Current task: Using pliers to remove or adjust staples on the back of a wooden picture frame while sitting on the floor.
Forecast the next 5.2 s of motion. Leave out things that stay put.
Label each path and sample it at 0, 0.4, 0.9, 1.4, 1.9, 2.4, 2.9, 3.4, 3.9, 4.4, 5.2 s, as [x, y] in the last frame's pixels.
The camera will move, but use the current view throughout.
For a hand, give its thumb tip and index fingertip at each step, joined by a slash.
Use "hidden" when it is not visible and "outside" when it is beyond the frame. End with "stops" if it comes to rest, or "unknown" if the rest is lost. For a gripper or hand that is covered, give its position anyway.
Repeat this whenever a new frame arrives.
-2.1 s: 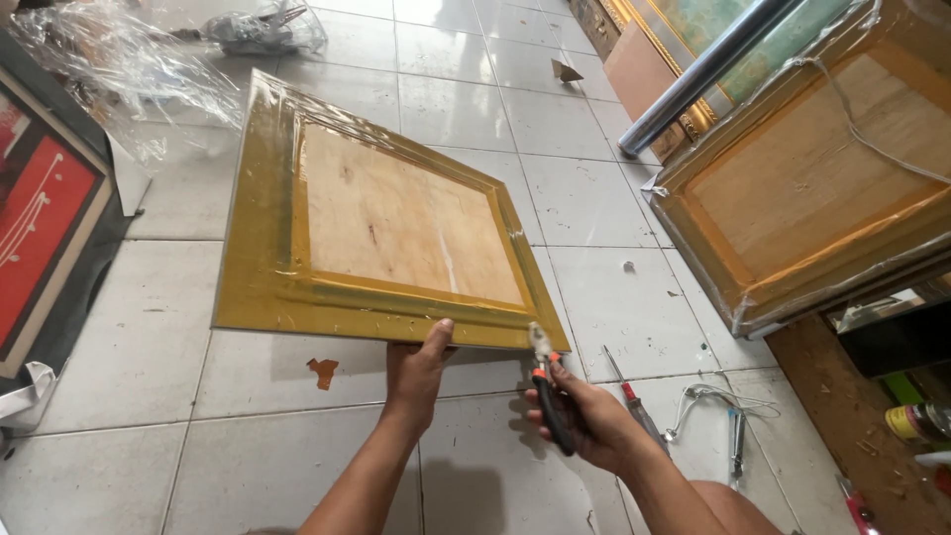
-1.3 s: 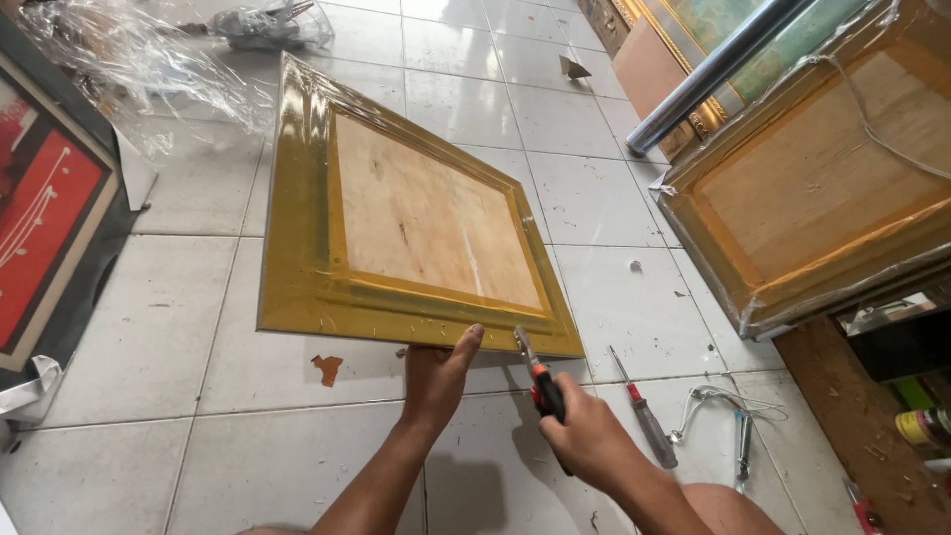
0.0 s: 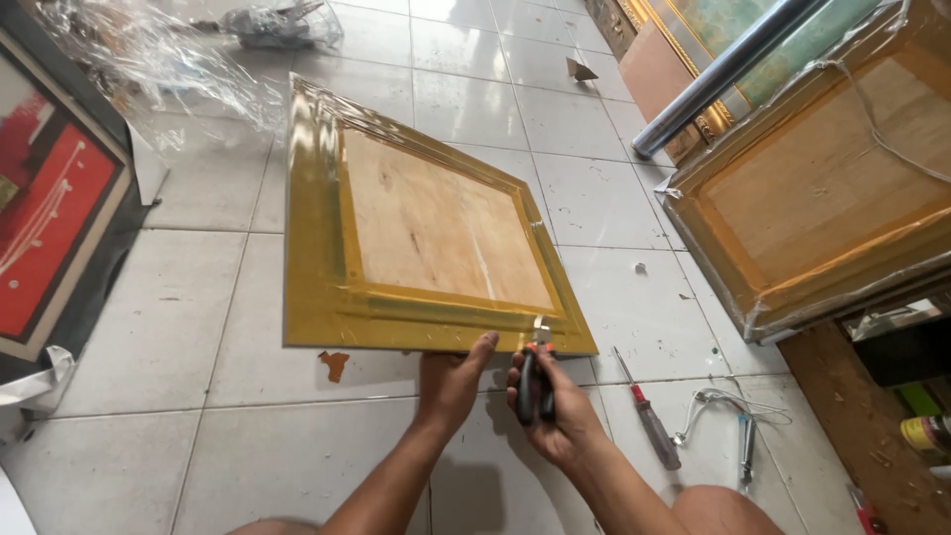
small yellow-taped picture frame with plywood back: [438, 227] [439, 236] [437, 251] [431, 244] [433, 248] [457, 256] [490, 246] [501, 238] [498, 223] stops
pliers with black and orange handles: [536, 369] [591, 376] [603, 375] [583, 372] [551, 384] [560, 361] [593, 349] [620, 343] [579, 357] [562, 351] [597, 347]
left hand: [490, 340]/[488, 344] [482, 333]/[478, 336] [480, 330]/[477, 332] [452, 311]/[457, 323] [454, 314]/[458, 326] [491, 342]/[504, 367] [445, 316]/[488, 307] [414, 305]/[444, 299] [459, 328]/[461, 315] [460, 330]/[462, 320] [464, 334]/[464, 321]
right hand: [546, 350]/[526, 352] [590, 400]/[577, 381] [595, 383]/[599, 375] [589, 382]/[574, 393] [552, 387]/[544, 421] [550, 343]/[524, 338] [583, 325]/[574, 331] [602, 375]/[611, 384] [585, 383]/[591, 386] [552, 364]/[572, 399] [598, 381]/[604, 387]

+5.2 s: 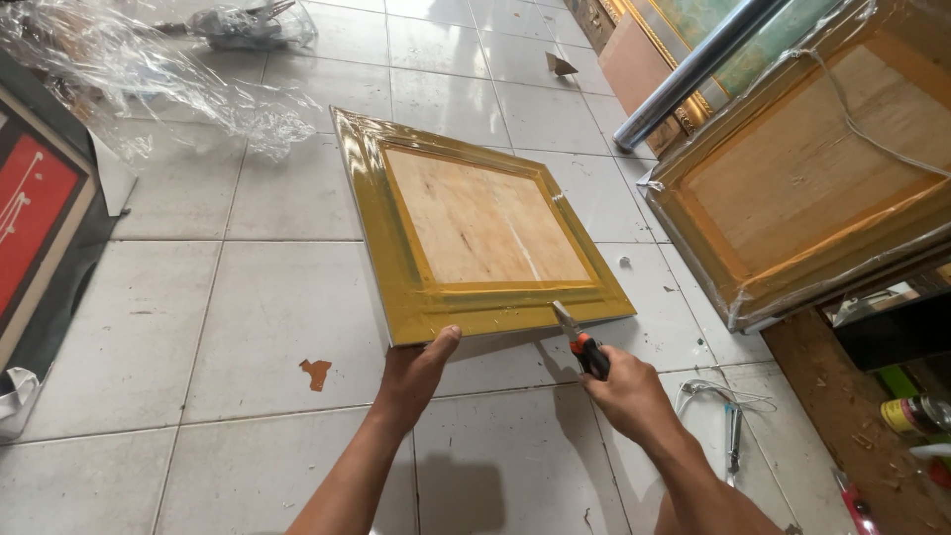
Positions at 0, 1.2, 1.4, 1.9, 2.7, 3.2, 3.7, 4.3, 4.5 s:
pliers with black and orange handles: [582, 345] [528, 364] [537, 366] [563, 362] [548, 357] [558, 353] [561, 359] [551, 363] [547, 360]
left hand: [449, 335]/[450, 323] [465, 347]/[468, 340] [466, 344]/[470, 335] [467, 346]/[466, 328] [467, 345]/[469, 328] [468, 344]/[470, 327] [468, 345]/[467, 323] [471, 346]/[473, 328] [470, 346]/[474, 331]
right hand: [584, 379]/[590, 384] [535, 386]/[546, 386] [531, 391]/[554, 387] [563, 400]/[570, 397] [546, 391]/[567, 382] [564, 360]/[573, 382] [563, 395]/[580, 403] [559, 395]/[570, 375] [540, 389]/[572, 397]

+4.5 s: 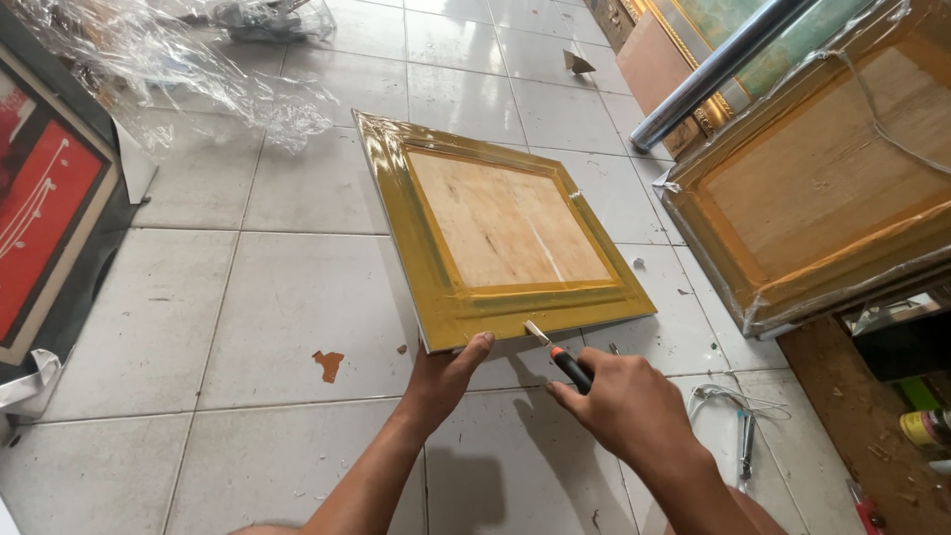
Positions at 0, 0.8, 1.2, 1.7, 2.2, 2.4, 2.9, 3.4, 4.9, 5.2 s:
pliers with black and orange handles: [562, 358] [556, 355] [552, 372] [547, 374] [546, 367] [550, 377] [553, 373] [545, 361] [562, 358] [564, 359]
left hand: [485, 341]/[488, 326] [486, 341]/[486, 323] [491, 344]/[494, 335] [490, 342]/[495, 336] [496, 347]/[498, 342] [499, 348]/[503, 342] [498, 347]/[501, 341] [498, 348]/[498, 339] [458, 332]/[478, 329] [468, 337]/[484, 345]
right hand: [554, 387]/[586, 396] [564, 397]/[570, 398] [575, 407]/[568, 408] [574, 405]/[558, 390] [569, 396]/[555, 387] [577, 394]/[560, 393] [576, 392]/[568, 398] [566, 370]/[552, 375] [573, 394]/[569, 377] [576, 388]/[579, 406]

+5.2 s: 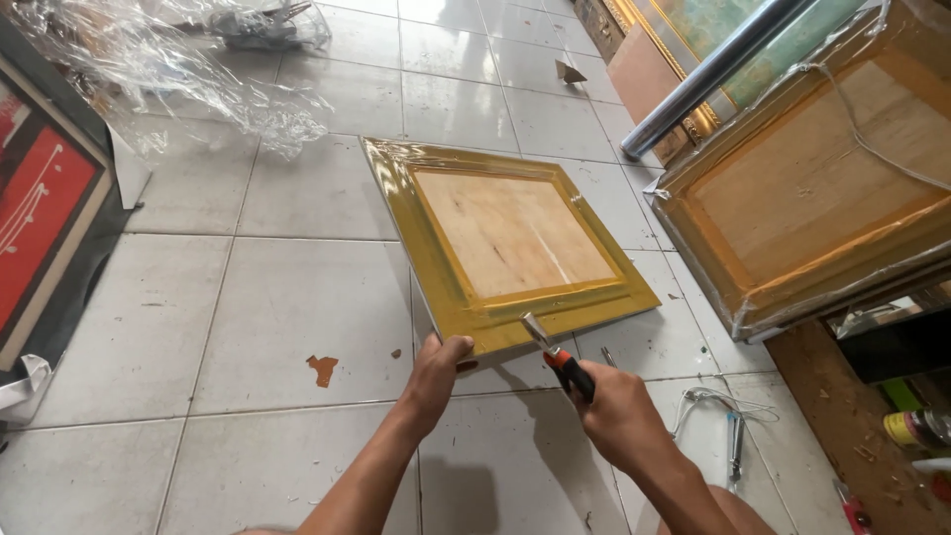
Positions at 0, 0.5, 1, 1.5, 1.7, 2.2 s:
pliers with black and orange handles: [560, 361] [541, 378] [532, 382] [524, 383] [519, 391] [628, 366]
left hand: [465, 340]/[480, 348] [468, 336]/[484, 348] [472, 338]/[485, 353] [468, 338]/[482, 356] [458, 337]/[464, 358] [414, 309]/[427, 303]
right hand: [572, 390]/[575, 408] [556, 429]/[556, 397] [550, 422]/[565, 421] [540, 422]/[534, 390] [513, 400]/[514, 412] [629, 367]/[614, 366]

